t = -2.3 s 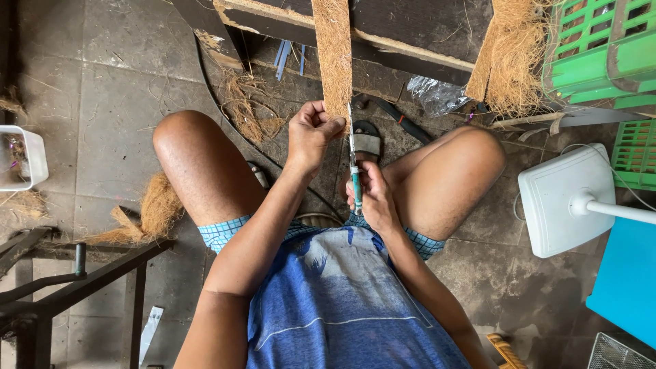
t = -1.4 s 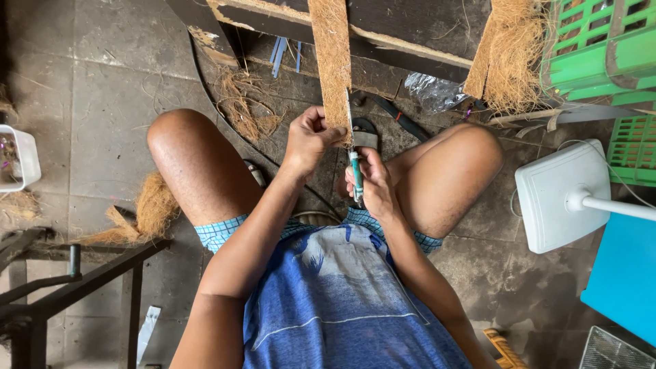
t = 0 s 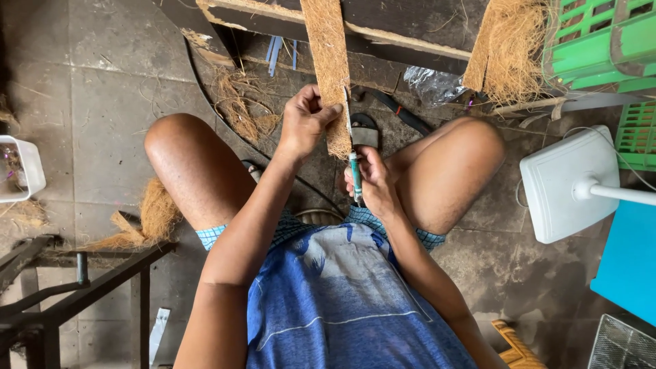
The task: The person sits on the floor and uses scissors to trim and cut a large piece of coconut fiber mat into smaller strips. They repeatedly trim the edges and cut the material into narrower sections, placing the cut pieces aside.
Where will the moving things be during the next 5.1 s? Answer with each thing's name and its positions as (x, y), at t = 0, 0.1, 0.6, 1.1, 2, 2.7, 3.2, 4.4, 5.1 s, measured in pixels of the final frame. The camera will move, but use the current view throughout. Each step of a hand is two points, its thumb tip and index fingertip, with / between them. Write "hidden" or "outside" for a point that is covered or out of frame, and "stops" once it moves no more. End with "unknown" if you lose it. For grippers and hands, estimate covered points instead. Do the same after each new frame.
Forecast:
teal-handled scissors: (352, 150) (353, 146) (353, 144) (354, 143) (353, 144) (351, 148) (351, 135) (347, 135) (345, 127)
long coconut fiber strip: (330, 70) (331, 71) (332, 72) (332, 75) (330, 79) (332, 79) (332, 76) (329, 85) (330, 87)
left hand: (342, 107)/(334, 100) (343, 111)/(334, 104) (344, 115)/(334, 107) (337, 101)/(328, 95) (336, 99)/(328, 90) (340, 101)/(333, 91) (348, 108)/(337, 101) (326, 87)/(316, 89) (327, 78)/(311, 81)
right hand: (348, 172)/(351, 153) (348, 171)/(351, 152) (347, 167)/(350, 148) (348, 166)/(351, 149) (351, 168)/(352, 149) (346, 169)/(349, 151) (347, 156)/(349, 140) (342, 155)/(346, 143) (341, 149)/(345, 136)

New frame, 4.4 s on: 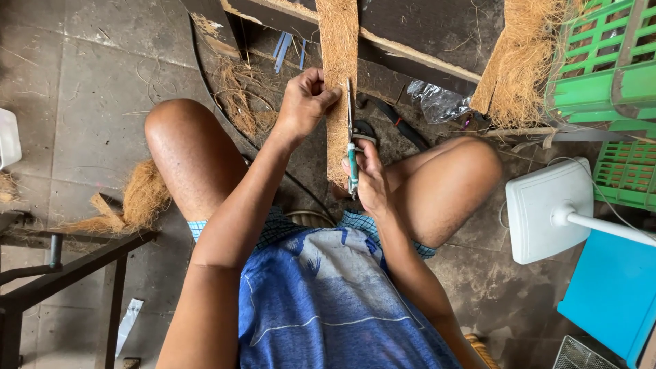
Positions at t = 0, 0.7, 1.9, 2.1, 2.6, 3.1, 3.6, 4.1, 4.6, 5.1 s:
teal-handled scissors: (351, 140) (351, 132) (352, 128) (350, 131) (352, 127) stops
left hand: (336, 90)/(327, 91) (338, 81)/(322, 82) (342, 75)/(328, 73) (339, 65)/(329, 59) (342, 72)/(326, 68) (342, 74)/(328, 70) (340, 73)/(322, 73) (341, 84)/(321, 82) (336, 64)/(331, 53) (339, 70)/(331, 60)
right hand: (345, 160)/(349, 148) (345, 153)/(349, 141) (344, 151)/(350, 137) (345, 154)/(349, 141) (346, 149)/(349, 137) (345, 151)/(350, 137) (346, 152)/(352, 137) (346, 145)/(350, 136) stops

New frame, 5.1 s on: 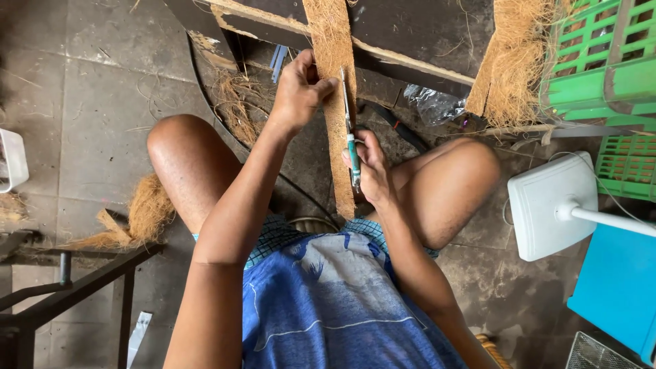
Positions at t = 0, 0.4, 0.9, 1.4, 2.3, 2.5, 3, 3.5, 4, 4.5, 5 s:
teal-handled scissors: (350, 132) (347, 133) (351, 124) (350, 126) (351, 117) (351, 112) (347, 115) (348, 109) (347, 111) (350, 109) (351, 103)
long coconut fiber strip: (335, 105) (334, 106) (338, 105) (337, 107) (336, 102) (337, 99) (332, 98) (331, 90) (332, 91) (335, 89) (333, 71)
left hand: (335, 81)/(326, 71) (331, 65)/(323, 63) (338, 78)/(323, 77) (333, 63)/(321, 61) (335, 57)/(332, 47) (337, 62)/(333, 48) (333, 57)/(329, 44) (328, 44)/(327, 52) (329, 47)/(325, 59) (335, 58)/(336, 67) (332, 49)/(316, 69)
right hand: (343, 154)/(346, 143) (343, 157)/(348, 144) (344, 148)/(347, 135) (344, 149)/(348, 138) (344, 141)/(348, 127) (345, 137)/(350, 124) (340, 139)/(346, 127) (343, 133)/(346, 122) (341, 136)/(345, 122) (345, 131)/(348, 125) (346, 125)/(348, 119)

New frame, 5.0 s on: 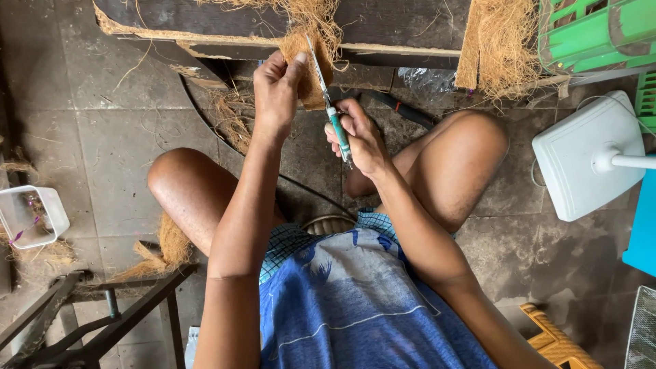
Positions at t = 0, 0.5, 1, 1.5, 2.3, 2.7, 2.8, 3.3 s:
teal-handled scissors: (329, 106) (328, 105) (330, 103) (357, 61) outside stops
long coconut fiber strip: (306, 77) (307, 81) (310, 86) (277, 109) (65, 82) (123, 122) (111, 146) (16, 281)
left hand: (301, 54)/(288, 79) (301, 56)/(284, 80) (306, 61)/(288, 85) (269, 83)/(272, 92) outside outside outside outside
right hand: (331, 128)/(332, 121) (328, 132)/(332, 121) (332, 125)/(335, 120) (352, 79)/(354, 71) (231, 67)/outside (168, 168)/(156, 157) (177, 192)/(151, 159) (206, 216)/(189, 204)

